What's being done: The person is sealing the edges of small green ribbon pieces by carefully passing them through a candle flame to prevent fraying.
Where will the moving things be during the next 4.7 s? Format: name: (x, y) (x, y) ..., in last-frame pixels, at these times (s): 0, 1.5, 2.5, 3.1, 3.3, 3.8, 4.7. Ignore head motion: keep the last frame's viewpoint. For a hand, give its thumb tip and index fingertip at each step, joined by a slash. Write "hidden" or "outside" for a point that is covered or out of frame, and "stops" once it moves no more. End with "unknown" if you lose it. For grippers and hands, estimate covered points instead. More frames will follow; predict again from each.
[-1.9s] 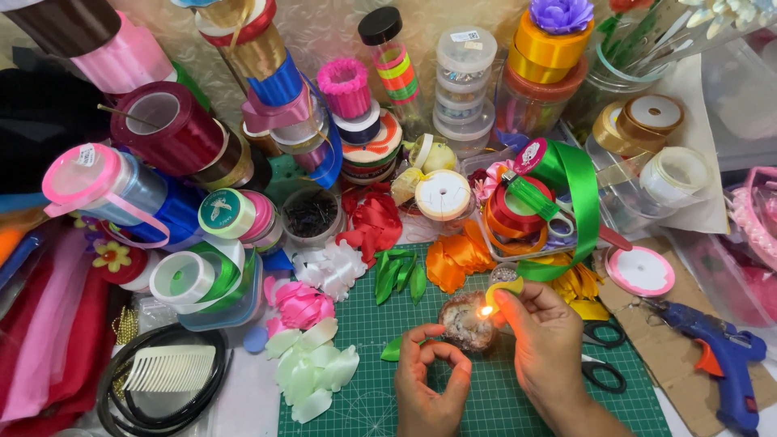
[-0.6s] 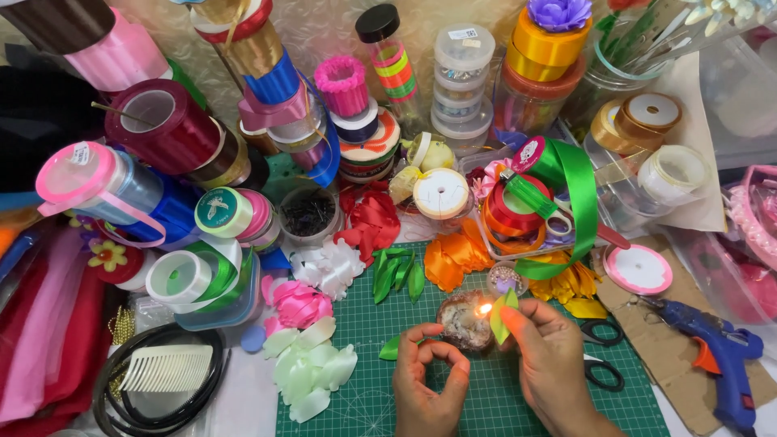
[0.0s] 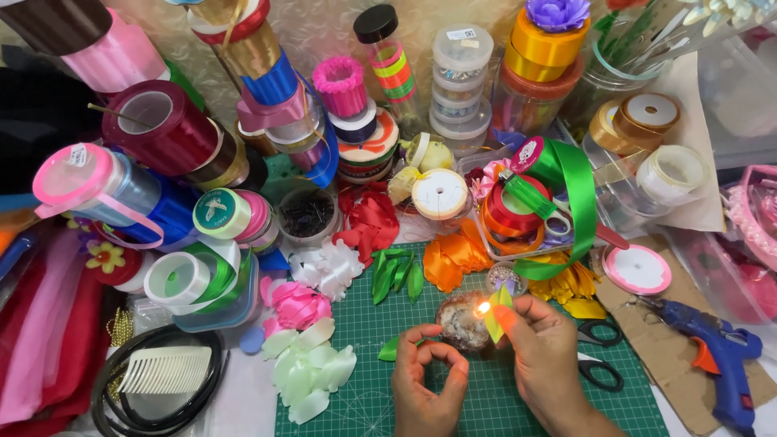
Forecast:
green ribbon leaf: (498, 314) (496, 326) (479, 358) (383, 322) (392, 296) stops
green ribbon leaf: (390, 350) (390, 350) (390, 350) (390, 350) (390, 350) (405, 349) (481, 370)
left hand: (462, 363)/(442, 331) (462, 364)/(443, 333) (449, 359)/(439, 330) (391, 324)/(368, 297) (376, 297)/(366, 273) (407, 359)/(393, 349) (491, 379)/(487, 375)
right hand: (498, 307)/(499, 314) (495, 322)/(502, 341) (477, 354)/(484, 369) (469, 384)/(468, 384) (470, 386)/(466, 382) (470, 386)/(467, 384) (501, 373)/(489, 361)

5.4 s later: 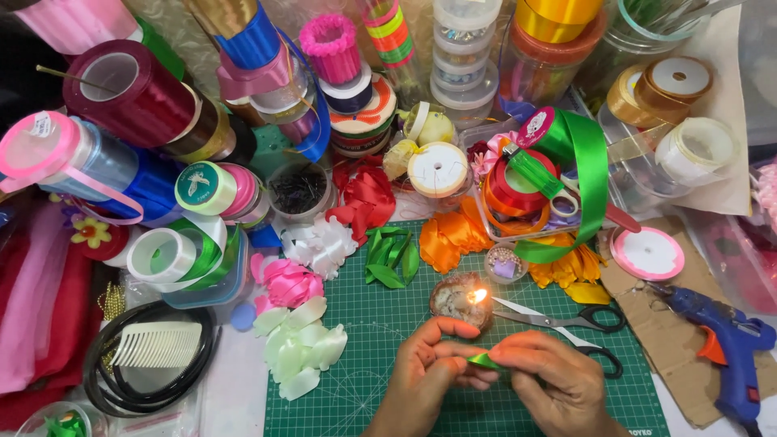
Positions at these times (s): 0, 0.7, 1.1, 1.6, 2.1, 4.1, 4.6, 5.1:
green ribbon leaf: (482, 361) (485, 353) (488, 348) (493, 350) (500, 377) (487, 376) (490, 368) (497, 359)
small clear plastic bottle with blue cap: hidden hidden hidden hidden hidden (701, 317) (612, 277) (612, 277)
left hand: (458, 365)/(476, 339) (479, 358)/(470, 341) (478, 351)/(472, 331) (480, 351)/(478, 353) (493, 373)/(492, 372) (480, 370)/(478, 370) (485, 366)/(481, 362) (492, 362)/(488, 360)
right hand: (511, 365)/(495, 355) (501, 350)/(487, 337) (497, 349)/(489, 346) (499, 351)/(494, 348) (557, 387)/(563, 370) (642, 337)/(698, 285) (510, 385)/(503, 334) (496, 359)/(489, 359)

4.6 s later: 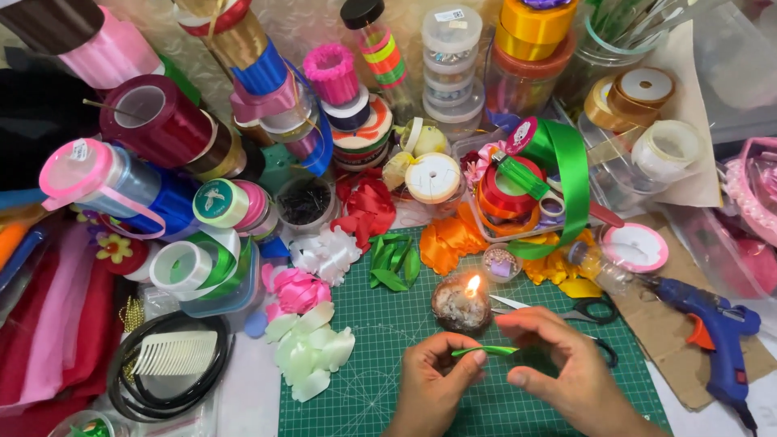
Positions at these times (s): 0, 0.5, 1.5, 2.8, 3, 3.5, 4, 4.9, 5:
green ribbon leaf: (487, 351) (491, 345) (502, 327) (501, 286) (501, 285) (496, 288) (488, 295) (473, 326) (472, 327)
left hand: (485, 356)/(482, 353) (491, 351)/(487, 350) (483, 339)/(483, 347) (442, 330)/(441, 320) (442, 330)/(440, 321) (441, 331)/(440, 321) (441, 332)/(439, 321) (449, 343)/(431, 317) (451, 344)/(433, 317)
right hand: (508, 370)/(500, 325) (494, 348)/(488, 349) (495, 341)/(491, 340) (493, 291)/(498, 303) (493, 292)/(499, 304) (487, 294)/(495, 310) (481, 301)/(486, 316) (474, 340)/(470, 340) (474, 338)/(471, 342)

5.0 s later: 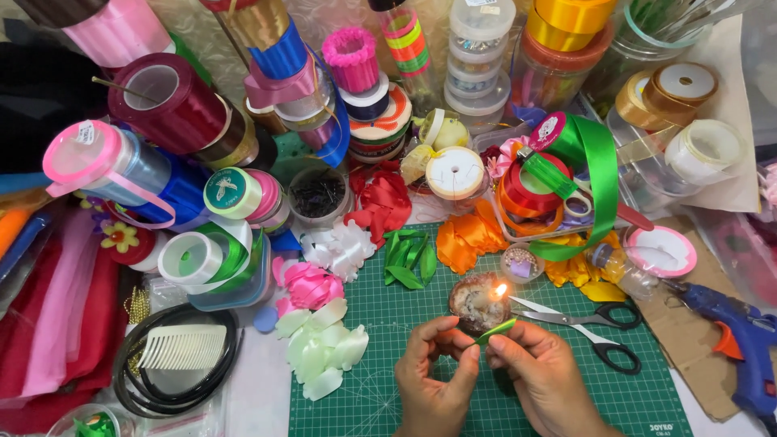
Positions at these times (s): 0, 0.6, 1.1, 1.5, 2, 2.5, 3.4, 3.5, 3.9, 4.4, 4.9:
green ribbon leaf: (494, 331) (492, 335) (490, 334) (491, 333) (506, 318) (513, 297) (492, 313) (489, 315) (480, 328) (474, 342) (477, 343)
left hand: (475, 349)/(456, 320) (477, 347)/(458, 316) (477, 344)/(459, 315) (478, 343)/(458, 314) (477, 345)/(457, 313) (468, 340)/(455, 314) (466, 339)/(453, 312) (464, 338)/(452, 312) (447, 333)/(444, 312) (473, 347)/(449, 313) (474, 344)/(452, 314)
right hand: (493, 342)/(490, 346) (491, 343)/(483, 343) (489, 343)/(484, 346) (488, 343)/(484, 345) (514, 318)/(512, 322) (518, 297)/(521, 305) (504, 307)/(502, 316) (501, 308)/(500, 320) (484, 331)/(486, 342) (475, 352)/(487, 370) (480, 354)/(489, 368)

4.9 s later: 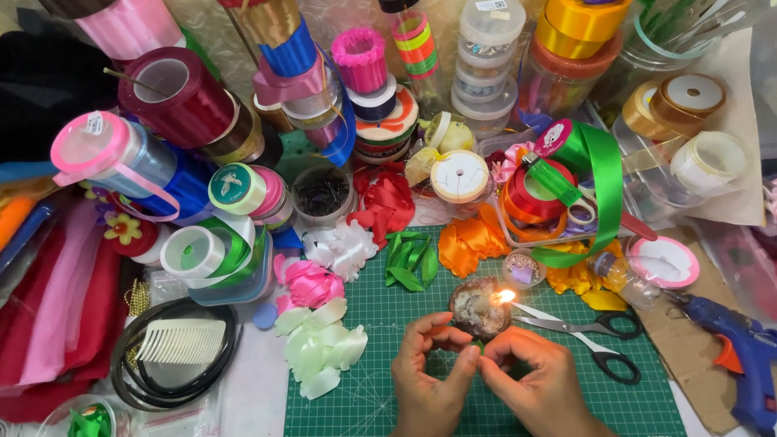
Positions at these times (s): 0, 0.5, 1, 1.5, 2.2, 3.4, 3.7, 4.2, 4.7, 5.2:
green ribbon leaf: (476, 347) (470, 349) (474, 346) (476, 348) (490, 340) (542, 291) (542, 289) (536, 290) (535, 291) (530, 297)
left hand: (474, 348)/(452, 316) (462, 336)/(450, 316) (466, 341)/(448, 315) (477, 344)/(459, 316) (482, 341)/(465, 319) (457, 339)/(441, 318) stops
right hand: (479, 359)/(487, 373) (473, 365)/(475, 351) (480, 360)/(482, 356) (493, 345)/(490, 355) (493, 346)/(489, 335) (526, 294)/(534, 305) (524, 290)/(529, 300) (520, 292)/(527, 303) (517, 295)/(522, 307) (510, 300)/(525, 319)

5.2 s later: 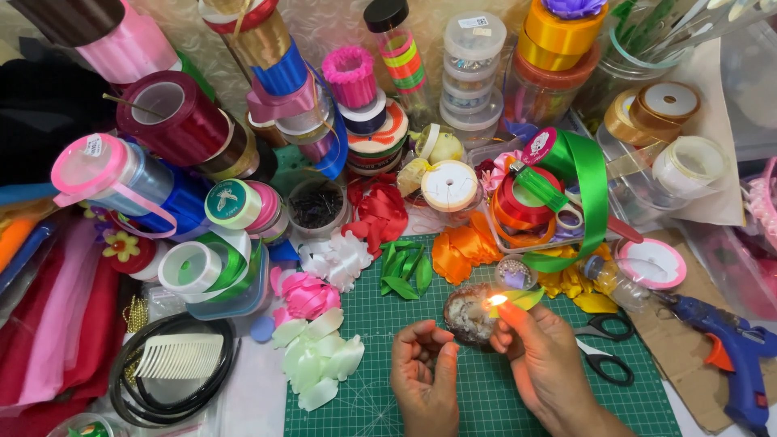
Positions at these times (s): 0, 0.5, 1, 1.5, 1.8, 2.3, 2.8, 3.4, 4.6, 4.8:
green ribbon leaf: (521, 301) (513, 309) (503, 321) (494, 365) (497, 373) (516, 312) (512, 307) (506, 313) (496, 385) (495, 381)
left hand: (449, 345)/(434, 325) (449, 345)/(434, 325) (454, 347)/(438, 327) (484, 367)/(471, 335) (483, 363)/(468, 333) (468, 355)/(455, 328) (468, 353)/(455, 328) (468, 353)/(456, 328) (486, 365)/(467, 334) (482, 361)/(467, 334)
right hand: (501, 305)/(516, 323) (497, 312)/(497, 316) (489, 329)/(496, 341) (486, 378)/(493, 383) (496, 366)/(497, 369) (517, 304)/(517, 309) (510, 296)/(513, 304) (505, 301)/(511, 314) (487, 371)/(503, 382) (487, 372)/(496, 382)

